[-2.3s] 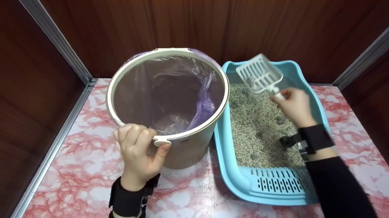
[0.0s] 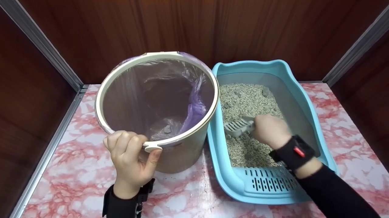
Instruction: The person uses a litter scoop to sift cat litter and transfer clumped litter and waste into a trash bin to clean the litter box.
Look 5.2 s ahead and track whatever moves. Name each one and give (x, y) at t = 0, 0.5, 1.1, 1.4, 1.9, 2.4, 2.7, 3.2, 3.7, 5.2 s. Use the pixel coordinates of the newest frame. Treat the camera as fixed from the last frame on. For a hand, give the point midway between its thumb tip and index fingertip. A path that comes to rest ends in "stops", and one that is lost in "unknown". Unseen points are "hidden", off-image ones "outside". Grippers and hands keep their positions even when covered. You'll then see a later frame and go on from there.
white slotted litter scoop: (239, 127) (234, 114) (237, 108) (241, 94) (240, 98) (240, 98) (241, 98) (241, 96) (242, 96) (244, 94)
right hand: (257, 129) (244, 118) (252, 118) (259, 109) (258, 113) (258, 112) (260, 112) (259, 111) (258, 113) (262, 111)

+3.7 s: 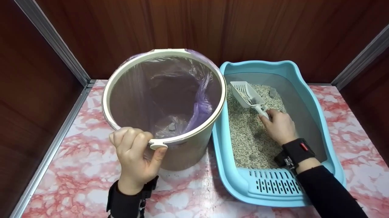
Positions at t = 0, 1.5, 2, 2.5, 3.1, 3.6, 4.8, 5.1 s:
white slotted litter scoop: (248, 96) (250, 94) (246, 102) (246, 135) (236, 110) (242, 98) (250, 94) (250, 94)
right hand: (264, 114) (268, 112) (267, 118) (266, 141) (246, 121) (256, 115) (267, 112) (266, 112)

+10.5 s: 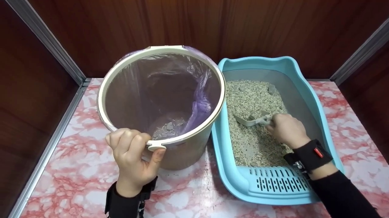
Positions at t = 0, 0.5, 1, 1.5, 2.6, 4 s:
white slotted litter scoop: (252, 120) (256, 100) (264, 85) (261, 89) (256, 96) (258, 96)
right hand: (271, 125) (275, 115) (282, 106) (279, 108) (277, 112) (277, 114)

